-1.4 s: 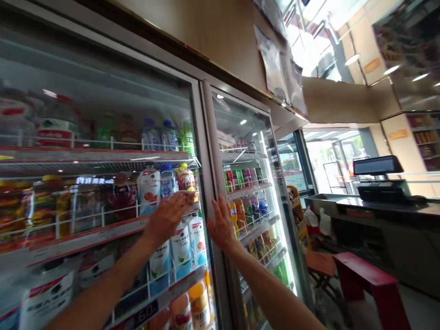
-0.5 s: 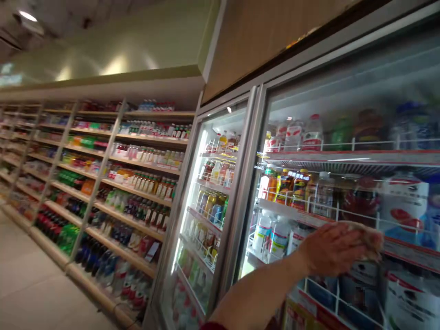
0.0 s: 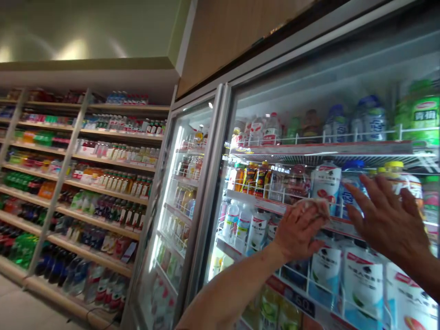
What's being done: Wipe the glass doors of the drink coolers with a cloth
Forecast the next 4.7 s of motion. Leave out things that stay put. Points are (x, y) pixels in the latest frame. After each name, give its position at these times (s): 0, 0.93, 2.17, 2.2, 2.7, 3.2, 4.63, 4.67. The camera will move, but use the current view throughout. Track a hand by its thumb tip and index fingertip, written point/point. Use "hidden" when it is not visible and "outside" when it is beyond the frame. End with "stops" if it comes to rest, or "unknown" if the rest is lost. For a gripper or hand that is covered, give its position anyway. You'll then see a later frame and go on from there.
small white cloth: (319, 210) (249, 181) (354, 302) (360, 308) (326, 254) (316, 249) (253, 176) (273, 183)
left hand: (315, 239)/(315, 217) (251, 199)/(253, 186) unknown
right hand: (349, 204)/(347, 182) (352, 202)/(349, 178) (401, 241)/(382, 211) (402, 242)/(381, 212) (381, 236)/(377, 213) (376, 234)/(370, 211) unknown

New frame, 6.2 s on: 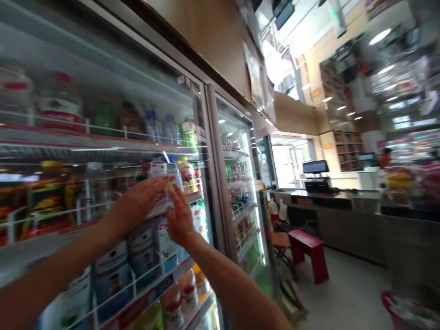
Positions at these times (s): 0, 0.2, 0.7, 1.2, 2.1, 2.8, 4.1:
small white cloth: (168, 186) (145, 196) (151, 181) (195, 181) (135, 215) (148, 217) outside
left hand: (154, 195)/(165, 177) (145, 206)/(142, 182) (7, 234)/outside outside outside outside outside
right hand: (171, 209)/(170, 191) (131, 212)/(145, 189) (141, 200)/(143, 185) (178, 190)/(182, 177) (123, 247)/(118, 228) (131, 244)/(136, 221) (14, 304)/outside

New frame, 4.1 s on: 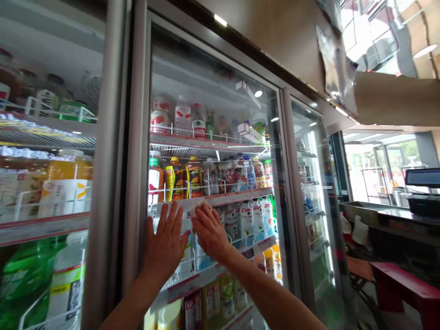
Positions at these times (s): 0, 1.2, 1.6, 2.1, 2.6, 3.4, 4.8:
small white cloth: (201, 212) (221, 184) (235, 158) (251, 164) (268, 171) (263, 169) (240, 161)
right hand: (206, 226)/(199, 212) (233, 191)/(225, 182) (234, 169)/(231, 157) unknown

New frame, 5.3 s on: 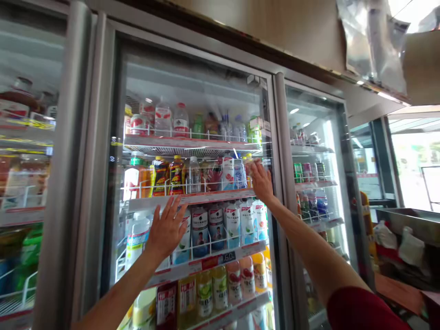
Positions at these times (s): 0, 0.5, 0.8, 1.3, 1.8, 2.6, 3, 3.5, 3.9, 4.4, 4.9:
small white cloth: (252, 168) (267, 173) (245, 239) (184, 252) (125, 277) (150, 253) (186, 207) (202, 216) (233, 169) (262, 167) (223, 140)
left hand: (186, 223)/(188, 207) (191, 240)/(190, 220) (189, 250)/(191, 228) (146, 286)/(153, 261) outside/(107, 301) (115, 315)/(126, 282) (142, 286)/(150, 258) (172, 268)/(174, 247) (180, 230)/(177, 212) (174, 233)/(175, 213) (150, 220)/(148, 201)
right hand: (253, 182)/(249, 169) (265, 192)/(266, 179) (252, 241)/(243, 232) (194, 254)/(178, 245) (145, 276)/(121, 274) (169, 254)/(143, 255) (193, 227)/(181, 217) (212, 231)/(200, 223) (231, 189)/(227, 175) (251, 179)/(253, 165) (218, 156)/(219, 143)

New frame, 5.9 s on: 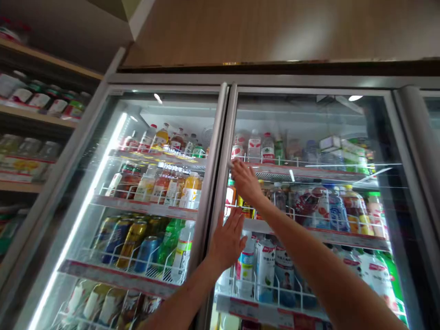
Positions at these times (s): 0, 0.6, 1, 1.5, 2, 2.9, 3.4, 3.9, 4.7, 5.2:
small white cloth: (235, 166) (289, 167) (324, 183) (363, 199) (399, 215) (400, 225) (311, 191) (267, 187) (260, 242) (330, 239)
left hand: (246, 235)/(245, 215) (253, 193)/(249, 177) (254, 193)/(249, 177) (294, 205)/(288, 188) (306, 229)/(303, 207) (286, 246)/(281, 223) (249, 250)/(244, 228) (238, 259)/(237, 236) (234, 271)/(235, 248) (303, 301)/(297, 272)
right hand: (246, 174)/(238, 163) (290, 183)/(283, 170) (332, 202)/(323, 188) (361, 218)/(353, 202) (382, 234)/(378, 216) (380, 240)/(383, 221) (306, 217)/(301, 200) (271, 211)/(262, 197) (275, 257)/(261, 246) (344, 272)/(329, 257)

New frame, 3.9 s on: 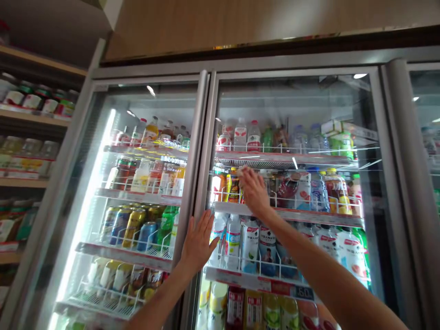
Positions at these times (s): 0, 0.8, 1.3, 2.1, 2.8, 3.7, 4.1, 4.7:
small white cloth: (243, 173) (235, 221) (299, 217) (332, 286) (272, 217) (259, 223) (235, 188) (295, 193)
left hand: (215, 235)/(214, 217) (211, 245)/(211, 227) (269, 267)/(266, 245) (290, 289)/(285, 264) (245, 278)/(237, 255) (265, 240)/(263, 224) (244, 199)/(243, 189) (305, 209)/(298, 195)
right hand: (246, 195)/(238, 182) (248, 233)/(235, 224) (307, 244)/(295, 232) (353, 290)/(333, 283) (274, 240)/(268, 224) (303, 218)/(304, 201) (349, 214)/(349, 196) (360, 218)/(355, 203)

